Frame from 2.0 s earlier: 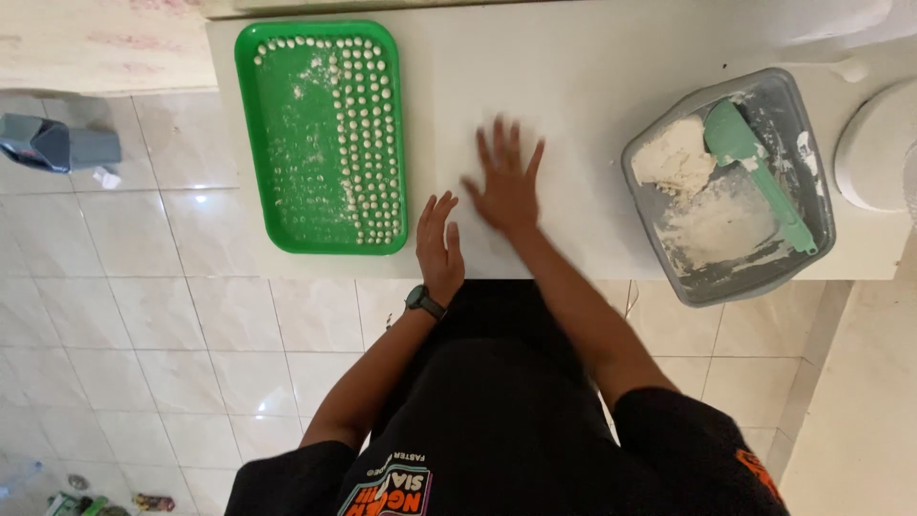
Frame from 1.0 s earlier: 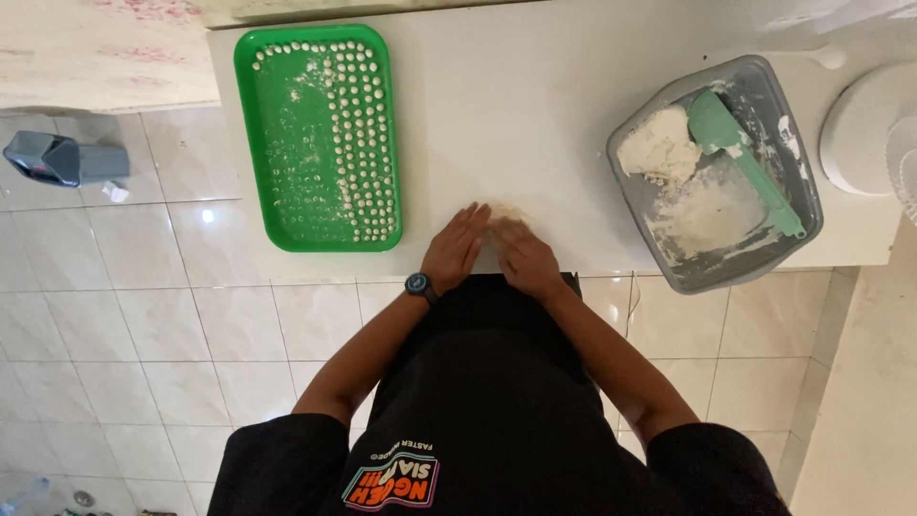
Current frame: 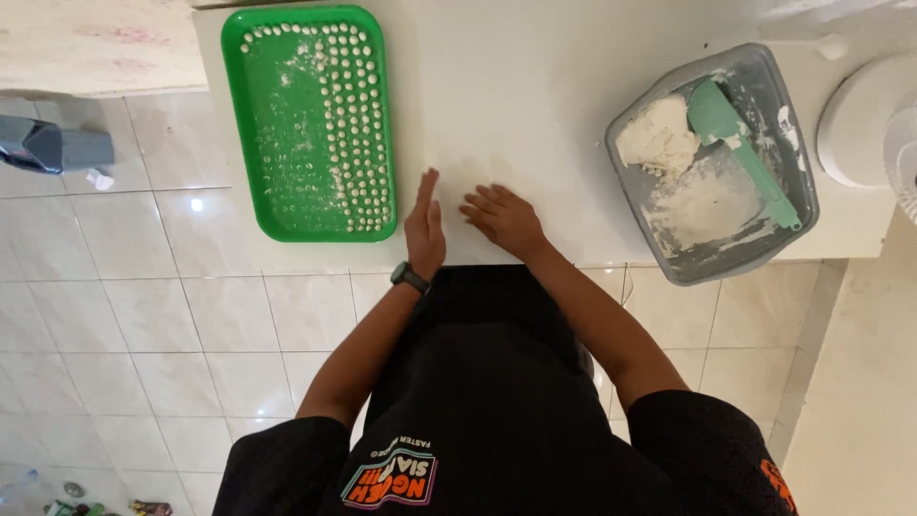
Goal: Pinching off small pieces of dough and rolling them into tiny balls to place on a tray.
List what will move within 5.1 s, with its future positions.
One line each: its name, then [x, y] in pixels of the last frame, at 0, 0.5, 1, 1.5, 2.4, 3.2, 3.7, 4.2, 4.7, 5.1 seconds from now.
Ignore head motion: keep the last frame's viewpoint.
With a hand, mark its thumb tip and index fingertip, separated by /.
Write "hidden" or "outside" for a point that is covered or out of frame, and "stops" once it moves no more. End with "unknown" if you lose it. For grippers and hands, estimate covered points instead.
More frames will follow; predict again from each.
piece of white dough: [492, 200] [488, 199] hidden hidden [529, 161] [505, 211] [493, 178] [484, 152] [455, 171] [463, 163]
left hand: [433, 202]/[432, 172] [418, 223]/[428, 201] [427, 222]/[438, 202] [422, 221]/[432, 199] [435, 213]/[448, 192] [493, 189]/[513, 163] [550, 232]/[549, 201] [371, 164]/[395, 170] [394, 182]/[398, 204] [396, 186]/[410, 184]
right hand: [467, 220]/[459, 206] [492, 208]/[486, 200] [469, 207]/[449, 173] [489, 229]/[484, 221] [516, 154]/[527, 159] [545, 167]/[501, 163] [564, 176]/[532, 200] [468, 151]/[473, 130] [454, 174]/[446, 152] [465, 150]/[444, 129]

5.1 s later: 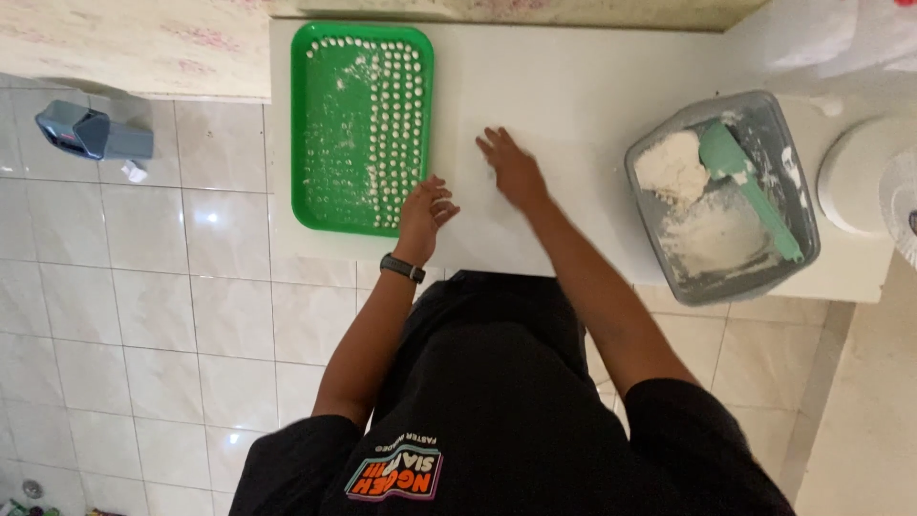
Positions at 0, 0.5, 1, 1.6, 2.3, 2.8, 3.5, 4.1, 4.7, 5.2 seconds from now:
piece of white dough: [491, 172] [495, 160] [500, 216] [530, 210] [529, 216] [534, 213] [555, 205] [503, 193] [547, 206] [527, 192]
left hand: [431, 181]/[443, 183] [432, 174]/[450, 178] [522, 218]/[506, 155] [478, 164]/[501, 162] [522, 184]/[539, 215] [505, 161]/[532, 156] [564, 210]/[589, 158] [466, 135]/[500, 155] [520, 163]/[522, 122] [477, 134]/[545, 112]
right hand: [494, 161]/[478, 139] [489, 166]/[489, 150] [512, 198]/[490, 200] [512, 217]/[514, 195] [572, 190]/[527, 180] [566, 165]/[540, 211] [604, 155]/[540, 152] [501, 218]/[486, 175] [611, 158]/[547, 193] [568, 189]/[580, 115]

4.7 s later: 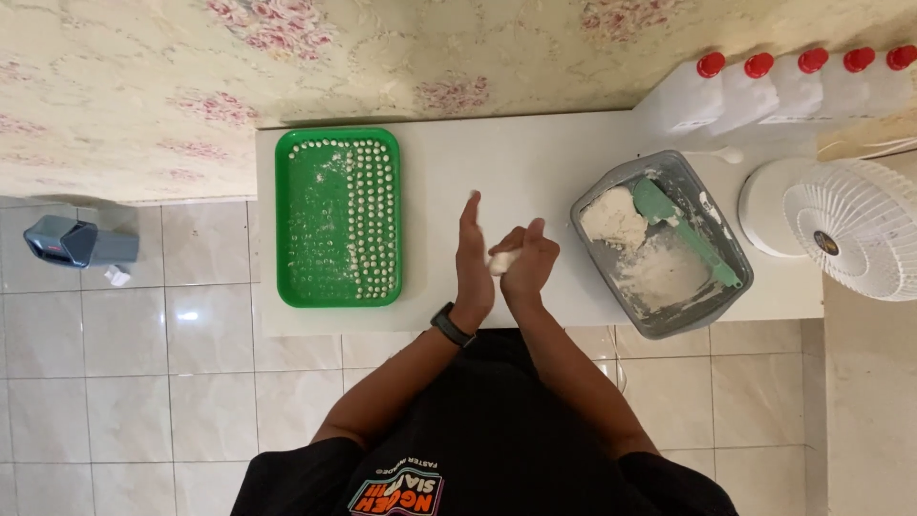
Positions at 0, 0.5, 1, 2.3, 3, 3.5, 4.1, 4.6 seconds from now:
piece of white dough: [502, 262] [480, 252] [498, 248] [481, 224] hidden hidden hidden hidden
left hand: [471, 229]/[471, 197] [434, 210]/[488, 187] [487, 221]/[495, 184] [434, 214]/[444, 199] [426, 258]/[433, 244] [423, 262]/[433, 249] stops
right hand: [548, 218]/[501, 252] [507, 245]/[511, 188] [510, 213]/[503, 166] [477, 231]/[477, 212] [437, 183]/[451, 148] [455, 267]/[458, 230] [452, 274]/[456, 235] [429, 165]/[441, 133]

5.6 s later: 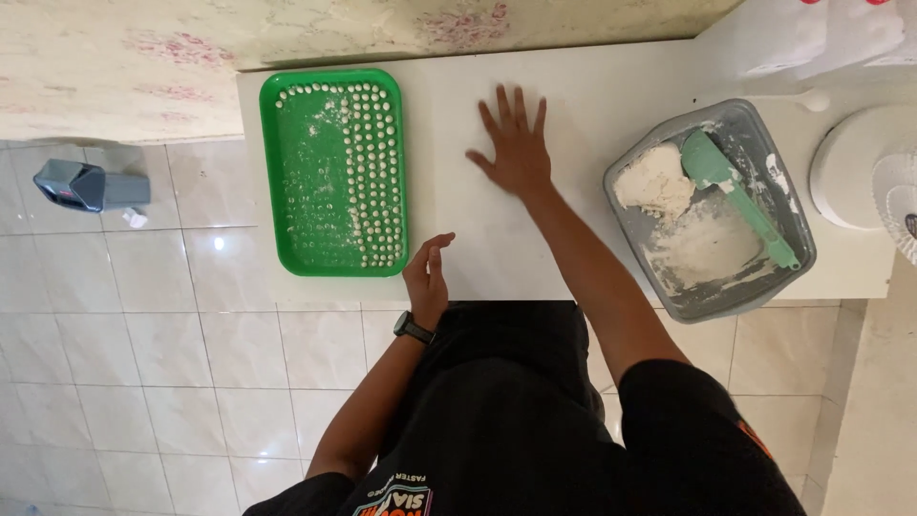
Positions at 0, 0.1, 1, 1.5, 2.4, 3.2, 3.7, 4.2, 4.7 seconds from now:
piece of white dough: hidden hidden hidden [513, 256] [513, 171] [510, 209] [510, 206] stops
left hand: [432, 247]/[450, 237] [427, 249]/[446, 238] [432, 247]/[453, 236] [514, 292]/[522, 262] [465, 262]/[469, 238] [439, 255]/[446, 233] [439, 258]/[444, 236] [437, 255]/[443, 234] [430, 254]/[435, 233]
right hand: [465, 151]/[481, 101] [475, 202]/[484, 156] [480, 213]/[490, 168] [513, 283]/[522, 246] [485, 208]/[490, 165] [490, 263]/[494, 228] [464, 146]/[478, 102] [466, 207]/[476, 161] [464, 253]/[467, 205]

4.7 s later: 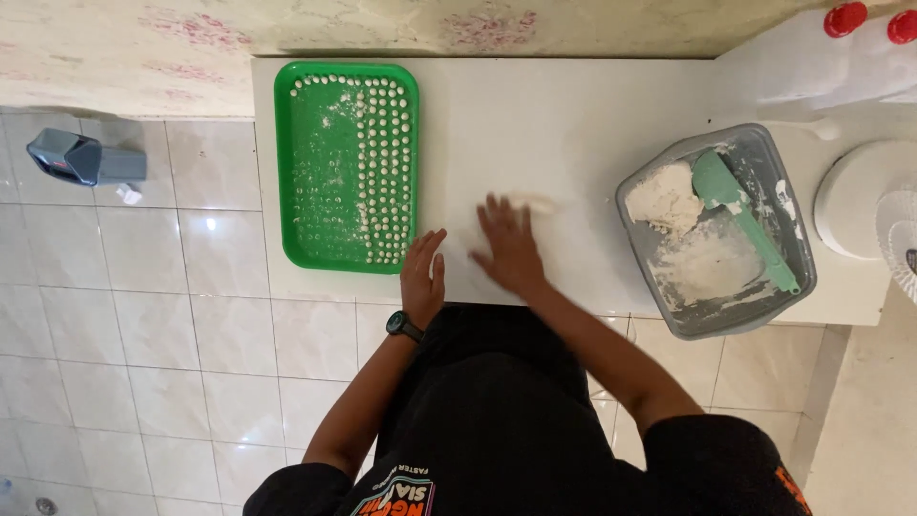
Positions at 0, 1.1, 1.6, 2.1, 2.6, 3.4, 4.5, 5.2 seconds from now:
green plastic tray: [348, 168] [356, 169] [352, 177] [354, 131] [356, 130] [356, 130] [366, 127] [340, 140]
piece of white dough: [521, 205] [512, 204] [514, 199] [515, 201] [516, 217] hidden [514, 223] [420, 248]
left hand: [438, 254]/[444, 233] [306, 234]/[301, 235] [400, 248]/[400, 241] [413, 201]/[421, 198] [450, 232]/[453, 238] [519, 194]/[520, 157] [445, 201]/[446, 198] [426, 225]/[420, 222]
right hand: [471, 254]/[478, 207] [487, 228]/[488, 191] [517, 223]/[521, 191] [522, 221]/[516, 193] [484, 250]/[490, 214] [522, 177]/[534, 142] [522, 237]/[515, 221] [430, 256]/[428, 242]

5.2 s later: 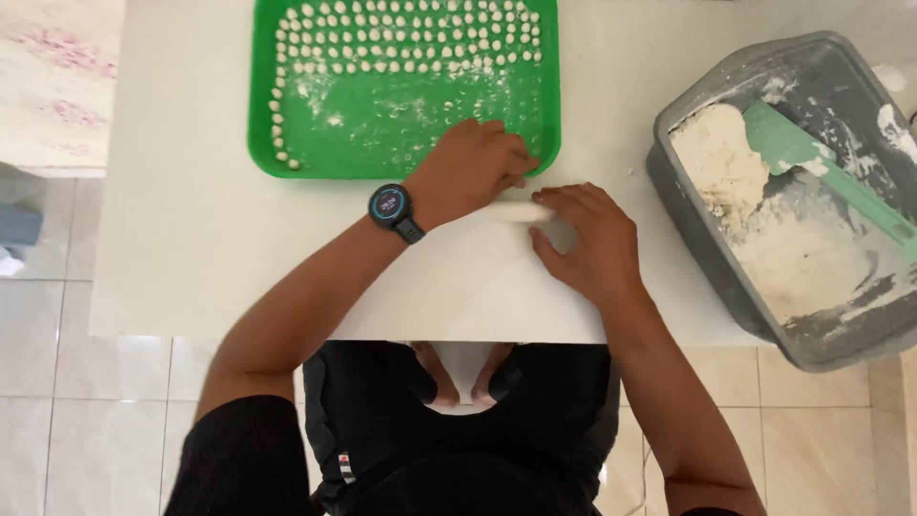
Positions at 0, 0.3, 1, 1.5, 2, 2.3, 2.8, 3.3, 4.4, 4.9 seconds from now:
green plastic tray: [405, 75] [371, 92] [391, 111] [381, 116] stops
piece of white dough: [521, 212] [457, 233] [378, 252] [366, 248] [374, 245] [366, 248] [365, 248] [368, 253] [342, 286] [342, 307]
left hand: [526, 184]/[515, 182] [379, 199]/[380, 171] [371, 218]/[380, 211] [279, 231]/[271, 227] [334, 243]/[341, 230] [332, 243]/[342, 226] [335, 248]/[349, 228] [348, 250]/[357, 233] [326, 246]/[332, 228] [330, 251]/[333, 237]
right hand: [534, 226]/[537, 199] [490, 256]/[488, 226] [408, 267]/[397, 252] [406, 266]/[403, 252] [416, 259]/[410, 251] [400, 270]/[395, 249] [393, 268]/[380, 247] [359, 277]/[352, 243] [322, 325]/[324, 275] [336, 326]/[328, 292]

